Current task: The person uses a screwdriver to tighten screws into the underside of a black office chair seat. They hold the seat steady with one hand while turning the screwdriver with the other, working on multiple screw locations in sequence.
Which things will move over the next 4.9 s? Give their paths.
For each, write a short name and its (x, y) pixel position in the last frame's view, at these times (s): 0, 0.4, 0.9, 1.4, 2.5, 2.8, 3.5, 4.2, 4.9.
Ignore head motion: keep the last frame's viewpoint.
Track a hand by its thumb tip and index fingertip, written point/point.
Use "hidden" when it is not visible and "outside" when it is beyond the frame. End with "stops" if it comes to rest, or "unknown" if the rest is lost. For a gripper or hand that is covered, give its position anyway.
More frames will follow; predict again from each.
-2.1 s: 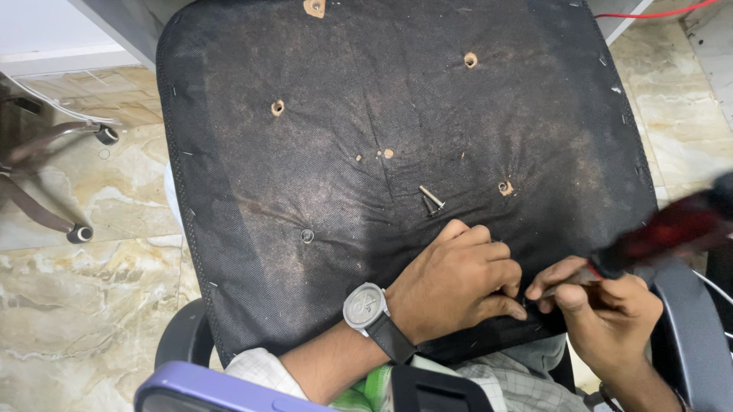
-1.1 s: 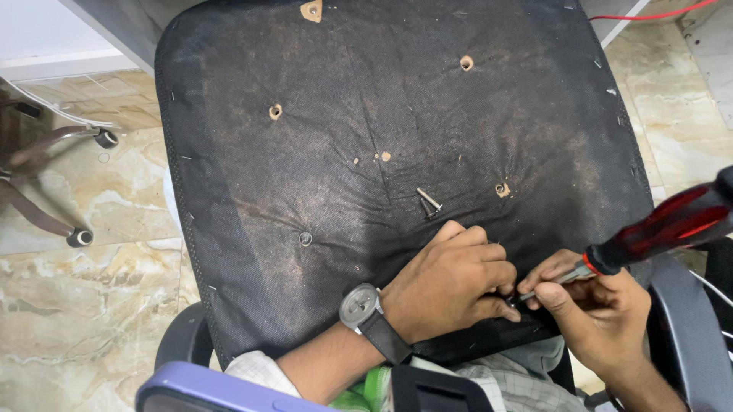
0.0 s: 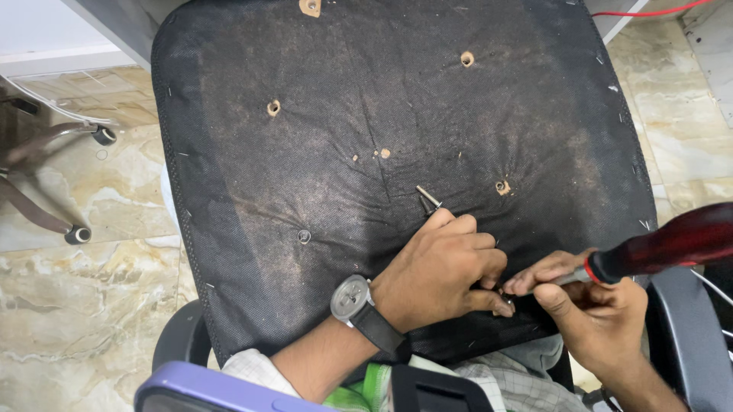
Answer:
red and black screwdriver: (648, 252) (641, 242) (628, 216) (644, 238) (633, 230) (632, 241) (647, 266) (645, 238) (640, 237)
right hand: (543, 289)/(542, 277) (538, 286)/(527, 271) (532, 289)/(532, 270) (542, 285)/(541, 271) (538, 288)/(540, 273) (533, 289)/(535, 275) (533, 288)/(530, 278) (547, 281)/(531, 263) (550, 282)/(530, 269)

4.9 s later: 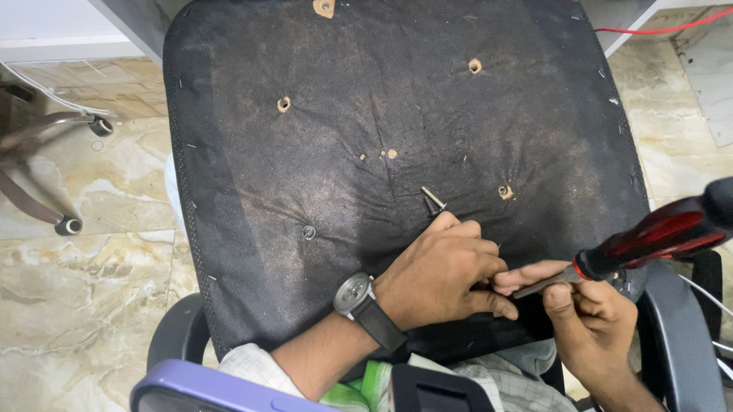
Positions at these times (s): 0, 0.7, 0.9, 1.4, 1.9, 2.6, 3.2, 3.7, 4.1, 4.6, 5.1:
red and black screwdriver: (638, 244) (602, 218) (639, 226) (653, 223) (617, 207) (603, 198) (601, 206) (609, 198) (610, 198) (630, 213) (625, 202)
left hand: (515, 324)/(493, 289) (517, 320)/(488, 293) (525, 320)/(483, 291) (516, 317)/(483, 286) (516, 324)/(483, 291) (504, 323)/(480, 289) (503, 313)/(476, 282) (507, 315)/(474, 283) (506, 315)/(474, 283) (510, 315)/(481, 281) (509, 326)/(486, 289)
right hand: (550, 286)/(530, 273) (539, 283)/(540, 274) (536, 281)/(539, 273) (550, 277)/(536, 256) (537, 280)/(526, 269) (530, 267)/(538, 273) (524, 269)/(514, 265) (525, 272)/(532, 263) (538, 269)/(521, 251) (540, 268)/(524, 257) (541, 271)/(535, 264)

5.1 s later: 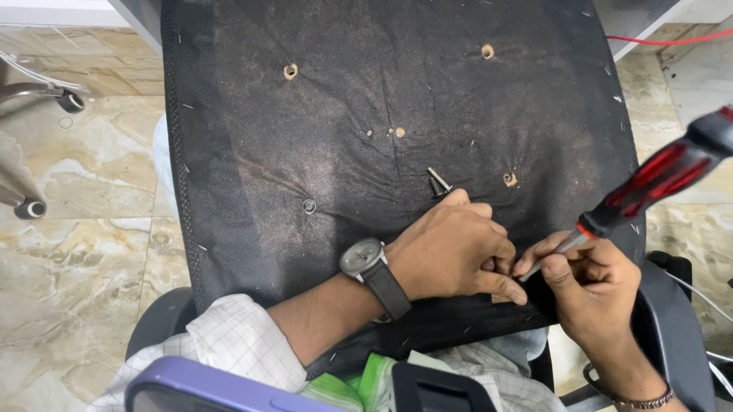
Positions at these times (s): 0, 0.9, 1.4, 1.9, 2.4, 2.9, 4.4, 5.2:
red and black screwdriver: (639, 191) (646, 249) (659, 273) (648, 261) (654, 273) (646, 249) (652, 254) (652, 258)
left hand: (520, 311)/(494, 276) (516, 309)/(492, 283) (520, 313)/(492, 290) (517, 315)/(501, 287) (514, 313)/(500, 284) (512, 315)/(492, 286) (511, 322)/(497, 288) (519, 317)/(492, 292)
right hand: (551, 258)/(545, 252) (538, 275)/(534, 270) (544, 291)/(547, 279) (543, 289)/(533, 273) (547, 291)/(542, 278) (554, 286)/(542, 280) (547, 296)/(556, 269) (544, 286)/(544, 278)

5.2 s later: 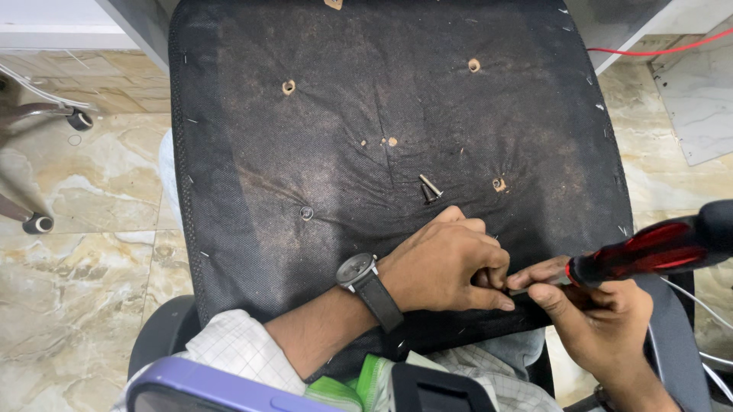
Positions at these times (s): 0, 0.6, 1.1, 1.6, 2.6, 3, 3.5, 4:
red and black screwdriver: (636, 255) (637, 261) (633, 277) (628, 226) (638, 250) (630, 235) (629, 240) (636, 274)
left hand: (511, 316)/(484, 292) (511, 315)/(494, 287) (508, 312)/(493, 283) (510, 307)/(498, 280) (508, 307)/(502, 288) stops
right hand: (535, 286)/(534, 279) (545, 281)/(539, 275) (538, 293)/(520, 290) (541, 280)/(529, 278) (540, 285)/(539, 271) (545, 285)/(537, 264) (543, 289)/(538, 272) (536, 294)/(544, 272)

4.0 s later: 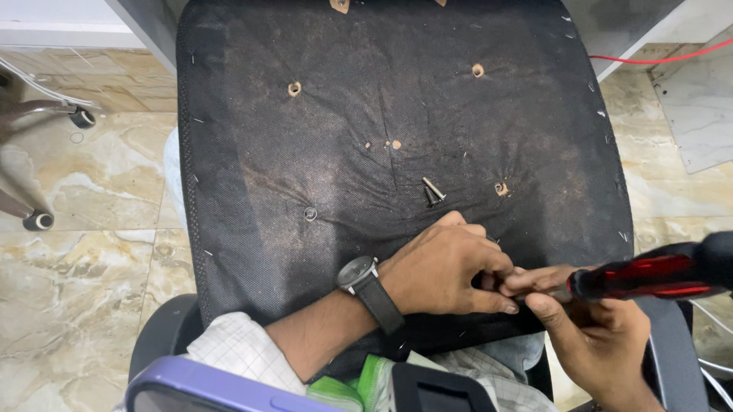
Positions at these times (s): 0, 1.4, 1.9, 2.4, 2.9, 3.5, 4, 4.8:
red and black screwdriver: (636, 277) (633, 320) (644, 297) (646, 292) (651, 281) (648, 270) (645, 284) (639, 279)
left hand: (511, 316)/(501, 289) (505, 313)/(502, 290) (505, 323)/(498, 301) (504, 328)/(496, 301) (510, 330)/(496, 298) (502, 314)/(501, 304) (510, 325)/(496, 302) (510, 319)/(496, 292)
right hand: (536, 296)/(544, 275) (529, 307)/(535, 294) (528, 305)/(525, 297) (530, 303)/(522, 296) (542, 294)/(532, 292) (543, 294)/(537, 282) (535, 297)/(534, 291) (541, 305)/(549, 278)

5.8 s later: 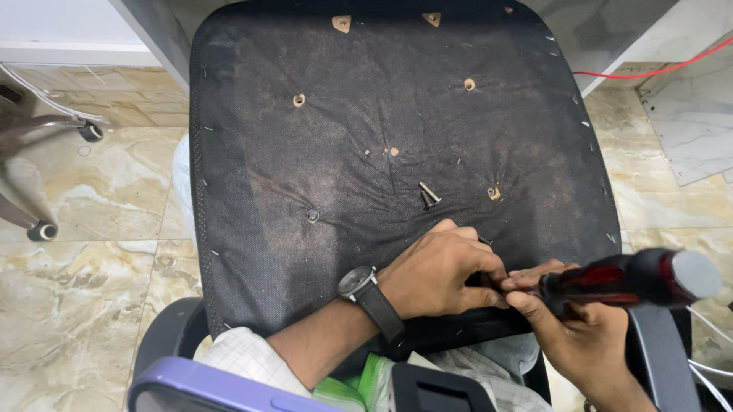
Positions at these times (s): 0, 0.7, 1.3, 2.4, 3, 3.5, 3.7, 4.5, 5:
red and black screwdriver: (613, 282) (626, 259) (607, 272) (604, 271) (616, 263) (588, 204) (588, 200) (625, 266) (622, 276)
right hand: (516, 294)/(520, 283) (536, 290)/(528, 277) (521, 290)/(516, 282) (524, 294)/(523, 284) (523, 287)/(527, 278) (522, 272)/(523, 257) (521, 269)/(530, 253) (540, 288)/(521, 276) (526, 289)/(527, 280)

